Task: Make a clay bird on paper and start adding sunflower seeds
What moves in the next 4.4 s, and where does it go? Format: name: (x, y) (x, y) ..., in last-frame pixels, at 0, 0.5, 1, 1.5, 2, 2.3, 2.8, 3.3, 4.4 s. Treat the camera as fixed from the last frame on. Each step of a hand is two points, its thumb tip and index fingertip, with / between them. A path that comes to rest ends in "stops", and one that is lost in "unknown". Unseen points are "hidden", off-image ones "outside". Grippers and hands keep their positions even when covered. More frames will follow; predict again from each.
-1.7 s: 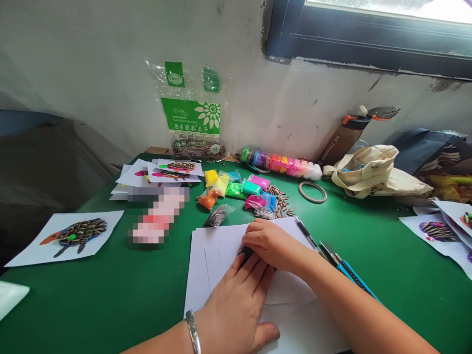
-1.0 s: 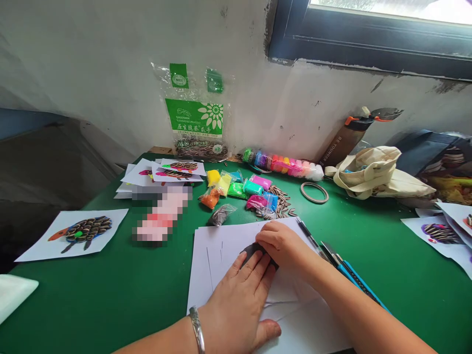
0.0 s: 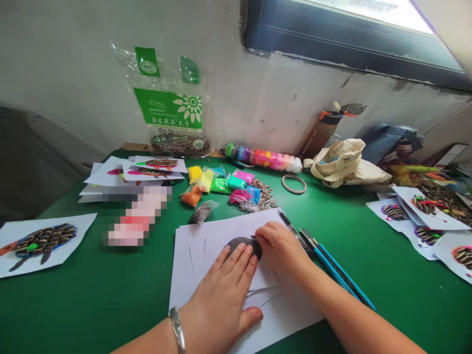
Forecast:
sunflower seed: (254, 237) (258, 238) (260, 241) (261, 243) (264, 242) (265, 253) (262, 251) (263, 255) hidden
right hand: (259, 236)/(255, 242) (264, 239)/(259, 246) (266, 242)/(262, 249) (268, 245)/(263, 252) (270, 242)/(264, 247) (272, 251)/(264, 256) (268, 246)/(261, 252) (267, 248)/(262, 254) (262, 257)/(257, 262)

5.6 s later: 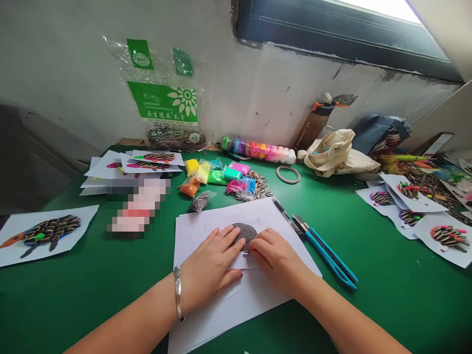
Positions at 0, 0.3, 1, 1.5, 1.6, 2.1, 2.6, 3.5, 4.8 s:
sunflower seed: (246, 252) (247, 250) (252, 249) (250, 249) (248, 253) hidden hidden hidden (238, 257)
left hand: (239, 270)/(247, 242) (239, 270)/(246, 243) (237, 270)/(249, 247) (239, 272)/(249, 243) (238, 273)/(247, 243) (240, 276)/(246, 244) (240, 277)/(245, 243) (242, 281)/(244, 242) (232, 271)/(238, 237)
right hand: (255, 247)/(253, 257) (255, 247)/(253, 256) (259, 245)/(255, 252) (257, 246)/(254, 255) (256, 247)/(254, 258) (250, 251)/(248, 262) (249, 252)/(246, 263) (251, 256)/(243, 259) (246, 256)/(242, 262)

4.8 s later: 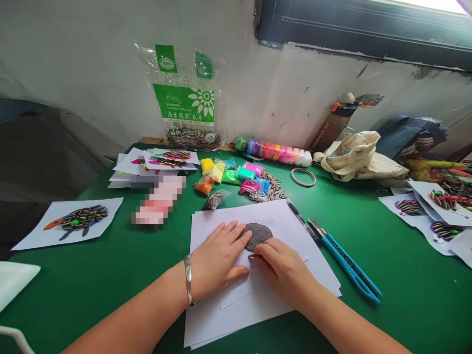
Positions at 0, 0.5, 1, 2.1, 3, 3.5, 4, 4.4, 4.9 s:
sunflower seed: (252, 256) (255, 247) (271, 226) stops
left hand: (246, 270)/(252, 236) (245, 269)/(253, 236) (246, 279)/(258, 242) (249, 277)/(254, 239) (248, 277)/(253, 236) (245, 276)/(249, 234) (245, 275)/(251, 232) (240, 270)/(248, 230) (232, 259)/(243, 232)
right hand: (260, 255)/(257, 261) (264, 247)/(259, 251) (277, 227)/(273, 229) (270, 258)/(255, 254) (261, 260)/(249, 252) (257, 259)/(247, 252) (254, 261)/(244, 250) (250, 264)/(243, 249) (247, 271)/(241, 252)

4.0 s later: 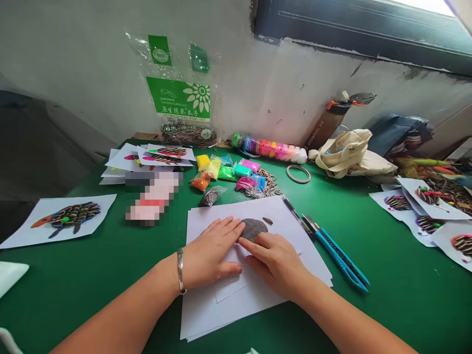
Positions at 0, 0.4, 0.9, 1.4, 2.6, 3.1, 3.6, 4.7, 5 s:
left hand: (241, 269)/(246, 228) (235, 264)/(243, 225) (228, 254)/(239, 227) (228, 255)/(239, 228) (227, 255)/(238, 227) (227, 253)/(238, 227) (227, 254)/(238, 227) (229, 243)/(236, 231) (228, 239)/(233, 239)
right hand: (249, 256)/(239, 245) (246, 258)/(238, 244) (242, 266)/(237, 247) (244, 270)/(239, 251) (263, 268)/(253, 250) (264, 263)/(256, 247) (268, 259)/(259, 245) (246, 247)/(239, 229) (231, 248)/(230, 232)

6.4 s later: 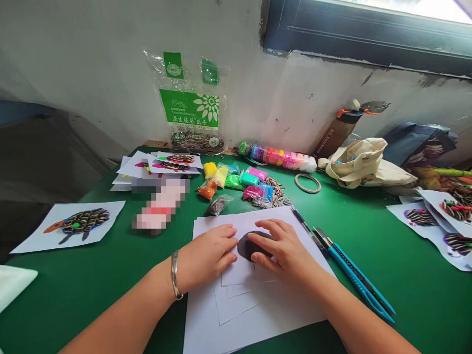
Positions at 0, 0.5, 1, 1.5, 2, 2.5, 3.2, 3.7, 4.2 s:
left hand: (236, 255)/(240, 254) (237, 254)/(242, 252) (238, 255)/(242, 253) (237, 258)/(244, 244) (237, 261)/(246, 244) (238, 260)/(247, 244) (238, 267)/(249, 244) stops
right hand: (254, 254)/(248, 239) (246, 261)/(240, 246) (248, 258)/(242, 243) (266, 246)/(260, 227) (267, 250)/(261, 229) (272, 251)/(265, 233) (267, 268)/(260, 241) (268, 267)/(260, 239) (279, 261)/(271, 235)

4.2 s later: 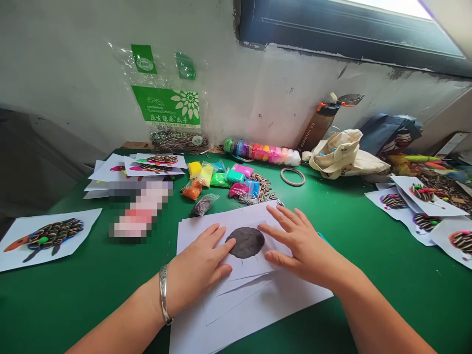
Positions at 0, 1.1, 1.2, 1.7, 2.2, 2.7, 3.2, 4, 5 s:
right hand: (264, 256)/(257, 232) (271, 272)/(259, 253) (272, 274)/(260, 257) (256, 272)/(248, 239) (239, 285)/(232, 241) (230, 295)/(221, 249) (227, 293)/(219, 249) (224, 287)/(222, 240) (226, 278)/(225, 239)

